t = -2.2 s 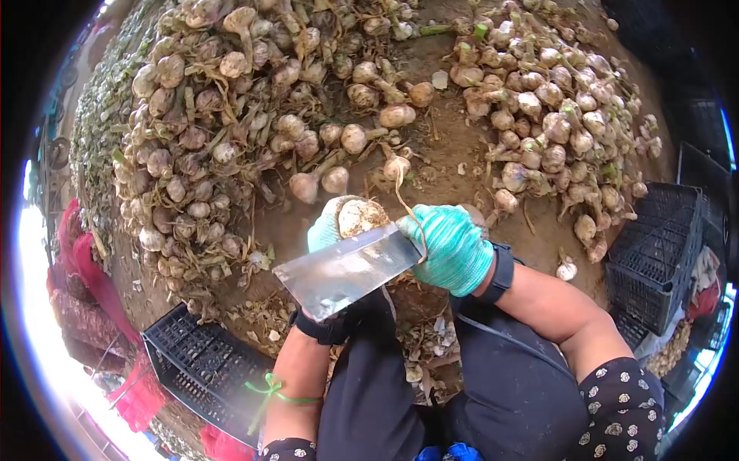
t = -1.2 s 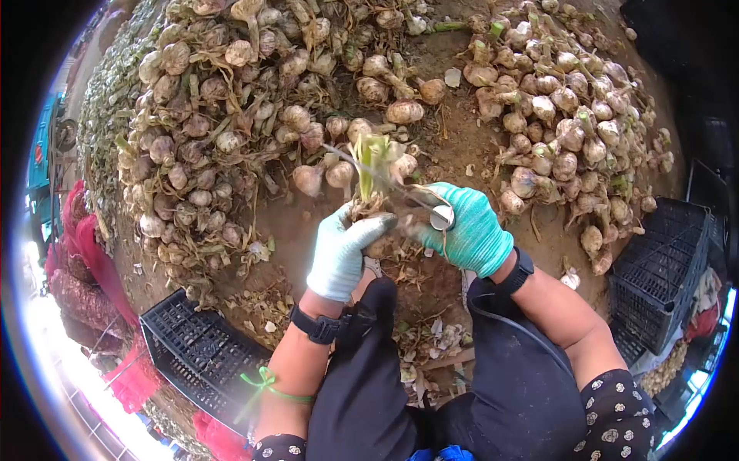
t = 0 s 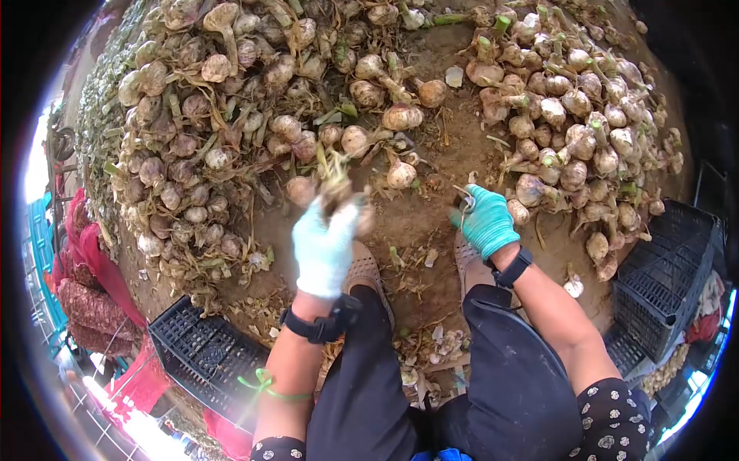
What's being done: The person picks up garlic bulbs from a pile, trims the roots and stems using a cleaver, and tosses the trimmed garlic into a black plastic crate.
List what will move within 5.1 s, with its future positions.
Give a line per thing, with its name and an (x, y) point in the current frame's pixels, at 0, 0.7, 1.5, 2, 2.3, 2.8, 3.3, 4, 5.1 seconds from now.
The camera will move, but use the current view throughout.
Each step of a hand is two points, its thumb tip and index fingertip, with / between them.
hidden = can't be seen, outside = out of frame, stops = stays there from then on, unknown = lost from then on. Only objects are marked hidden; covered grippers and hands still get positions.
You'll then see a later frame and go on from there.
metal cleaver: (460, 192) (455, 160) (366, 290) (447, 142) (414, 159) (420, 155) (423, 167) (435, 147) (427, 185)
garlic bulb: (401, 175) (416, 184) (393, 232) (414, 219) (399, 222) (365, 221) (368, 224) (411, 235) (385, 239)
left hand: (362, 205)/(352, 186) (419, 201)/(407, 165) (403, 238)/(398, 215) (437, 247)/(417, 182) (396, 213)/(401, 197) (356, 202)/(363, 193) (363, 200)/(363, 189) (434, 258)/(406, 194) (423, 251)/(383, 203)
right hand: (450, 211)/(463, 200) (464, 203)/(477, 190) (432, 261)/(433, 249) (435, 203)/(431, 205) (422, 229)/(426, 203) (437, 199)/(450, 188) (449, 210)/(459, 198) (425, 222)/(426, 214) (460, 216)/(463, 204)

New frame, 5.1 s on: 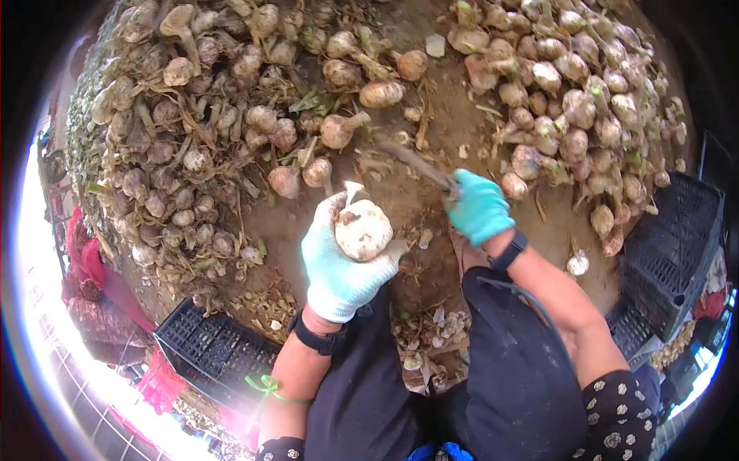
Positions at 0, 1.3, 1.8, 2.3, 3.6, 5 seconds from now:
metal cleaver: (413, 164) (377, 195) (360, 251) (431, 126) (381, 171) (398, 164)
garlic bulb: (336, 130) (377, 170) (369, 207) (398, 211) hidden hidden
garlic bulb: (316, 173) (316, 173) (316, 173) (316, 173) (344, 175) (378, 231)
left hand: (405, 240)/(357, 190) (370, 203)/(377, 174) (363, 201)/(371, 193) (430, 246)/(385, 173) (372, 177)/(344, 161) (361, 210)/(371, 197)
right hand: (452, 195)/(454, 182) (444, 202)/(444, 190) (422, 224)/(421, 215) (417, 207)/(415, 199) (425, 188)/(433, 175) (399, 247)/(394, 207)

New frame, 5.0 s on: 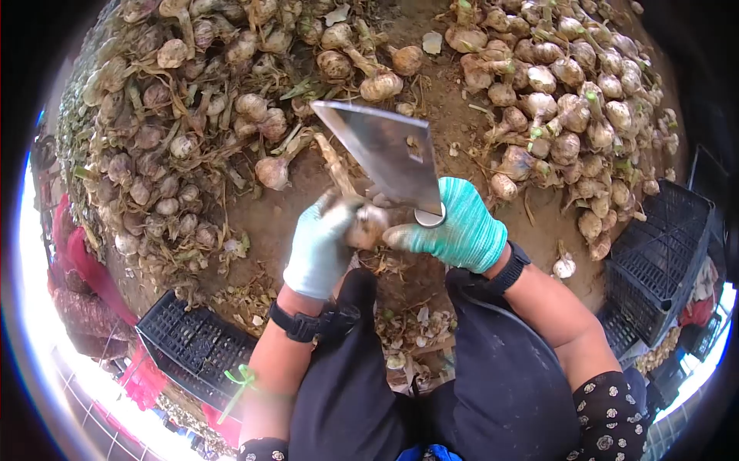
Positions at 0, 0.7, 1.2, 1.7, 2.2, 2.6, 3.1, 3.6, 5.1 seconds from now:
metal cleaver: (390, 156) (367, 138) (381, 120) (357, 201) (303, 204) (368, 123) (390, 94) (378, 94) (403, 99)
garlic bulb: (366, 225) (323, 182) (289, 183) (311, 239) (310, 249) (315, 205) hidden hidden hidden
large garlic bulb: (381, 86) (381, 86) (381, 86) (381, 86) (381, 86) (381, 86) (381, 86) (381, 85) (369, 135)
left hand: (349, 202)/(359, 190) (344, 171)/(336, 160) (302, 163)/(293, 156) (321, 224)/(337, 196) (305, 204)/(332, 202) (326, 174)/(341, 181) (378, 97)/(364, 101) (367, 110)/(359, 110) (395, 153)/(358, 108)
right hand: (387, 241)/(384, 200) (396, 180)/(403, 162) (401, 176)/(417, 165) (392, 187)/(391, 174) (365, 198)/(358, 184) (386, 174)/(398, 157) (415, 132)/(430, 126) (431, 114)/(432, 116) (430, 156)/(443, 140)

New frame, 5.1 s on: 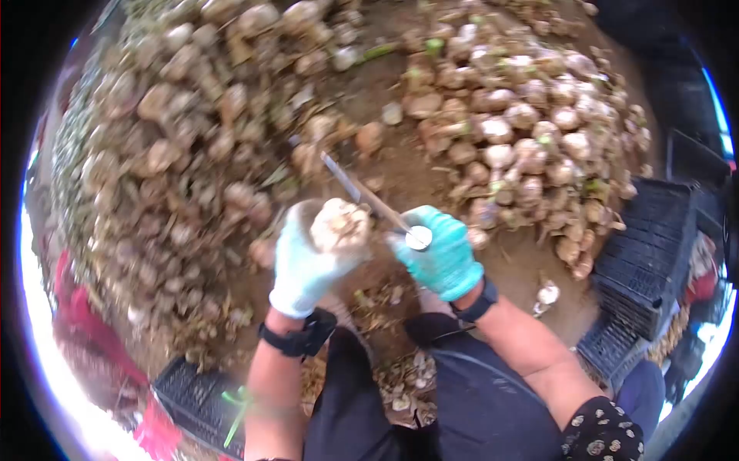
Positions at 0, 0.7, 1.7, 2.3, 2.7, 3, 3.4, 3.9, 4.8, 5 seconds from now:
metal cleaver: (364, 194) (322, 334) (317, 336) (356, 212) (315, 279) (402, 242) (381, 191) (310, 257) (370, 201) (367, 193)
large garlic bulb: (341, 226) (337, 275) (331, 279) (349, 279) (322, 290) (297, 284) hidden hidden hidden hidden
pinkish garlic bulb: (262, 251) (262, 251) (262, 251) (262, 251) (262, 251) (262, 251) (264, 252) (268, 259) (338, 319) (331, 285)
left hand: (362, 246)/(327, 207) (334, 285)/(327, 253) (309, 280)/(310, 259) (377, 313)/(325, 248) (327, 288)/(324, 279) (293, 274)/(291, 262) (258, 251)/(279, 256) (281, 277)/(260, 238) (368, 357)/(345, 298) (367, 316)/(330, 254)
right hand: (393, 241)/(402, 225) (384, 310)/(377, 303) (374, 307)/(365, 298) (353, 276)/(359, 277) (362, 281)/(361, 264) (396, 251)/(406, 244) (385, 244)/(398, 238) (355, 263)/(352, 248) (398, 237)/(399, 230) (362, 262)/(370, 260)

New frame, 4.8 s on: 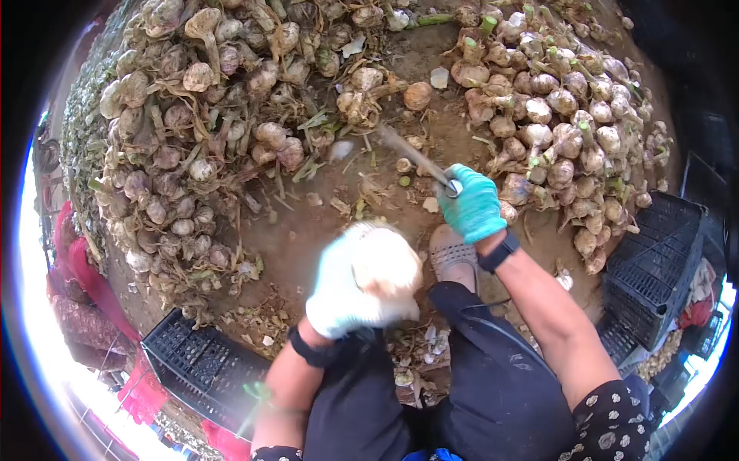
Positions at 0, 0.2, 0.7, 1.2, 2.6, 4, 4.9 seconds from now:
metal cleaver: (413, 156) (424, 138) (367, 204) (430, 134) (350, 292) (405, 177) (346, 249)
pinkish garlic bulb: (385, 263) (376, 228) (365, 232) (583, 107) hidden hidden hidden
garlic bulb: (270, 135) (270, 135) (270, 135) (270, 135) (360, 237) (325, 240) hidden
garlic bulb: (290, 152) (290, 152) (290, 152) (290, 152) (290, 152) (290, 152) (351, 221)
left hand: (413, 308)/(393, 241) (410, 266)/(376, 196) (377, 234)/(376, 216) (351, 150)/(347, 115) (375, 240)/(365, 216) (330, 215)/(333, 212) (334, 214)/(345, 202)
right hand: (437, 195)/(440, 188) (410, 207)/(416, 209) (407, 228)/(411, 207) (431, 184)/(439, 178) (407, 265)/(398, 246) (430, 214)/(435, 203) (409, 241)/(398, 231)

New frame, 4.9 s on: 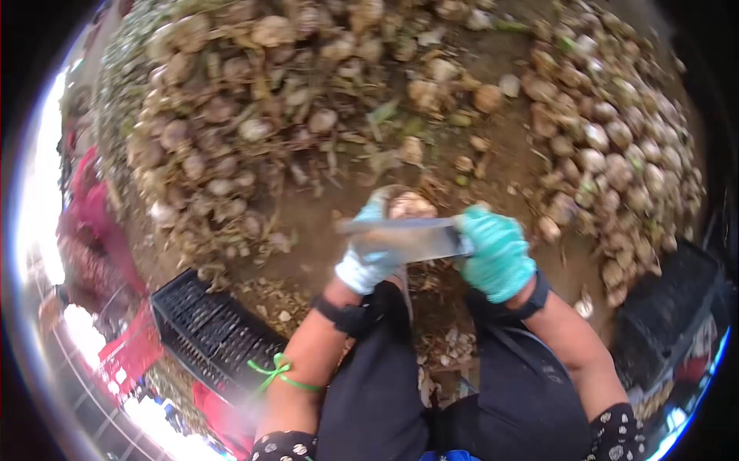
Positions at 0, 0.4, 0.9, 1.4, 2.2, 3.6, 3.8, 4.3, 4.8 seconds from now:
metal cleaver: (404, 239) (397, 263) (450, 161) (428, 217) (544, 123) (522, 143) (526, 135) (499, 134) (429, 190)
garlic bulb: (410, 211) (403, 233) (428, 231) (392, 230) hidden hidden hidden hidden hidden
small garlic bulb: (411, 150) (411, 150) (411, 150) (411, 150) (463, 141) hidden hidden hidden hidden
garlic bulb with dry husks: (442, 71) (442, 71) (442, 71) (442, 71) (442, 71) (442, 71) (440, 71) (446, 157) (420, 197)
left hand: (397, 200)/(408, 191) (417, 249)/(409, 216) (446, 247)/(416, 195) (407, 223)/(407, 215) (473, 175)/(487, 142) (382, 140)/(366, 108) (437, 99)/(414, 65) (433, 189)/(423, 158) (438, 222)/(421, 183)
right hand: (468, 241)/(461, 230) (453, 256)/(448, 239) (441, 235)/(439, 220) (466, 227)/(467, 211) (514, 163)/(518, 163) (499, 184)/(504, 184) (502, 174)/(506, 174) (482, 185)/(486, 175) (447, 236)/(456, 210)

